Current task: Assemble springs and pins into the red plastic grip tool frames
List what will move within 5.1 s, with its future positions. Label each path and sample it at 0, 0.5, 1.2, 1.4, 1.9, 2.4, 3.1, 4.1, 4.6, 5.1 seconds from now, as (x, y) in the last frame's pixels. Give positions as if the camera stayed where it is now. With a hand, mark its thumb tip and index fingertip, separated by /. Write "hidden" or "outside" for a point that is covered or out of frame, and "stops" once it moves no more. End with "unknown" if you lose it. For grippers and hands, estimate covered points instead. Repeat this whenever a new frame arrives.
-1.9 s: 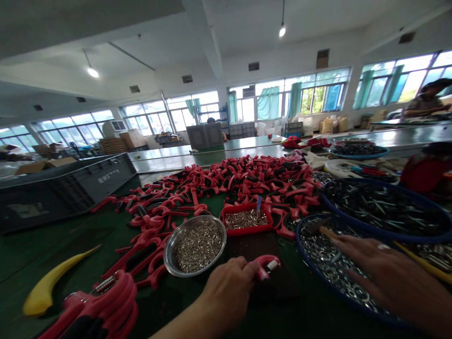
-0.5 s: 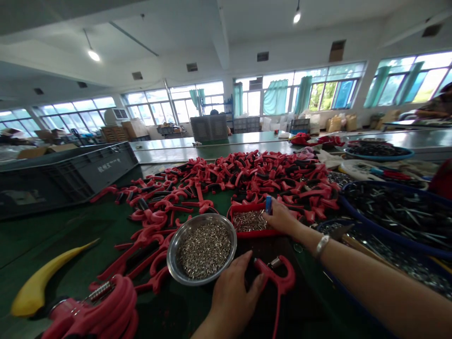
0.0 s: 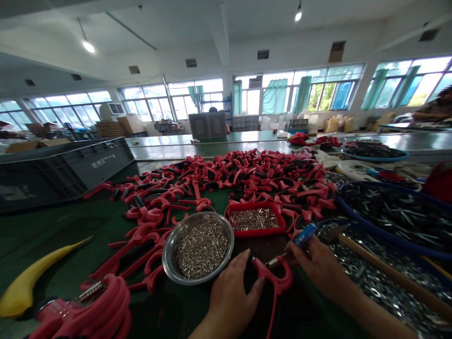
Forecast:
red and black grip tool frame: (278, 283) (279, 284) (279, 287) (278, 286) (276, 285) (275, 285) (273, 282) (262, 274) stops
blue-handled pick tool: (302, 236) (304, 234) (306, 224) (306, 227) (295, 250) (293, 256) (277, 238) (255, 209) stops
left hand: (262, 277)/(248, 251) (261, 277)/(250, 251) (261, 280)/(252, 251) (261, 279)/(251, 250) (262, 278)/(251, 251) (262, 278)/(252, 250) (259, 277)/(249, 249) (203, 251)/(203, 250) (203, 249)/(205, 247) (205, 248)/(207, 247)
right hand: (292, 241)/(292, 241) (293, 239)/(294, 240) (291, 230)/(293, 230) (293, 234)/(296, 233) (282, 256)/(281, 254) (281, 263)/(279, 259) (269, 246)/(270, 248) (210, 244)/(212, 237) (213, 241)/(215, 240) (223, 243)/(222, 241)

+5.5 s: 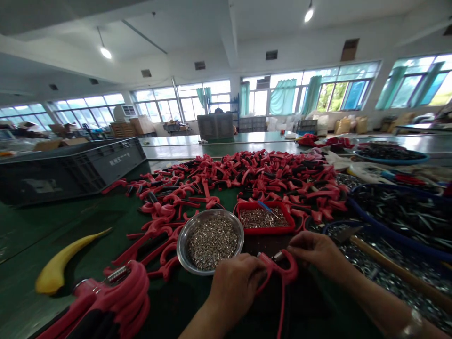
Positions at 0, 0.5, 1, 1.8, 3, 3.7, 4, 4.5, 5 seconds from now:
red and black grip tool frame: (282, 272) (284, 273) (284, 273) (284, 272) (284, 277) (276, 269) (274, 267) (272, 265) (270, 265)
left hand: (260, 270)/(266, 270) (264, 276)/(271, 276) (265, 278)/(272, 277) (265, 278)/(271, 277) (279, 266)/(275, 275) (271, 259)/(268, 264) (265, 263)/(264, 259) (261, 264)/(262, 266) (259, 274)/(260, 275)
right hand: (287, 248)/(289, 249) (293, 251)/(293, 250) (290, 249)/(291, 250) (284, 245)/(280, 247) (284, 262)/(275, 258) (282, 260)/(278, 264) (281, 263)/(275, 266) (278, 261)/(274, 264) (285, 266)/(270, 262)

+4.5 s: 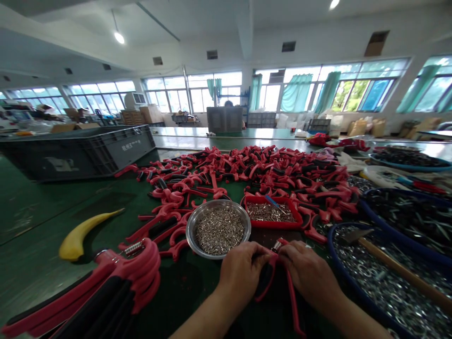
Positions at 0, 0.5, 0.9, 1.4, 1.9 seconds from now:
left hand: (268, 254)/(269, 257) (265, 263)/(265, 265) (265, 262)/(270, 264) (270, 253)/(272, 255) (273, 250)/(276, 251)
right hand: (284, 253)/(279, 256) (291, 259)/(275, 254) (290, 256)/(280, 258) (290, 261)/(277, 259) (302, 274)/(286, 261)

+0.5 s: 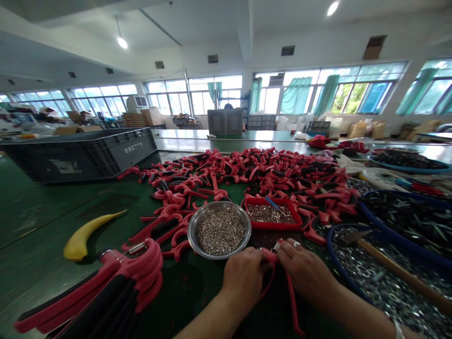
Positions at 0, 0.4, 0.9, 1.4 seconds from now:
left hand: (266, 264)/(266, 266) (266, 263)/(270, 264) (270, 254)/(272, 256) (273, 251)/(276, 252)
right hand: (290, 260)/(276, 255) (290, 257)/(280, 259) (289, 262)/(277, 259) (302, 274)/(286, 261)

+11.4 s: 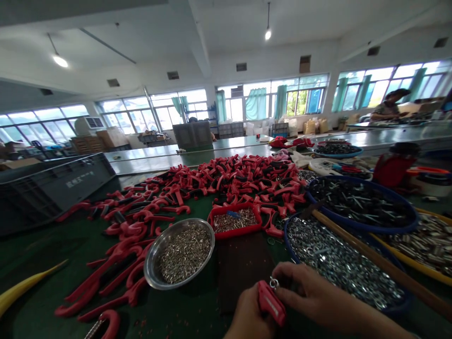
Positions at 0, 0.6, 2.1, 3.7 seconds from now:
red and black grip handle: (270, 303) (262, 294) (263, 291) (250, 280)
metal coil spring: (273, 283) (274, 274) (259, 271) (249, 267)
left hand: (284, 313)/(284, 304) (278, 296)/(280, 299) (254, 271)/(271, 292) (252, 268)/(261, 286)
right hand: (278, 290)/(272, 287) (274, 269)/(264, 262) (300, 251)/(297, 254) (361, 202)/(361, 203)

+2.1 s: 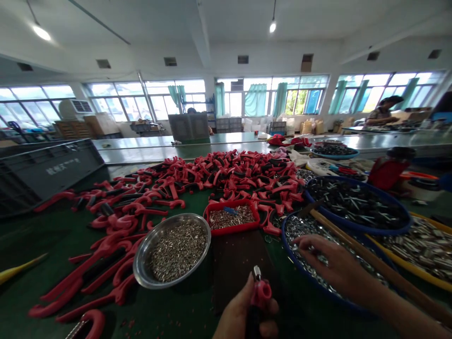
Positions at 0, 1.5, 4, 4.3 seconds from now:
red and black grip handle: (261, 294) (248, 282) (244, 286) (241, 281)
metal coil spring: (257, 273) (247, 268) (238, 261) (237, 262)
left hand: (253, 273)/(270, 295) (250, 270)/(259, 288) (248, 280)/(242, 269) (239, 267)/(250, 274)
right hand: (300, 252)/(296, 255) (357, 204)/(358, 205) unknown

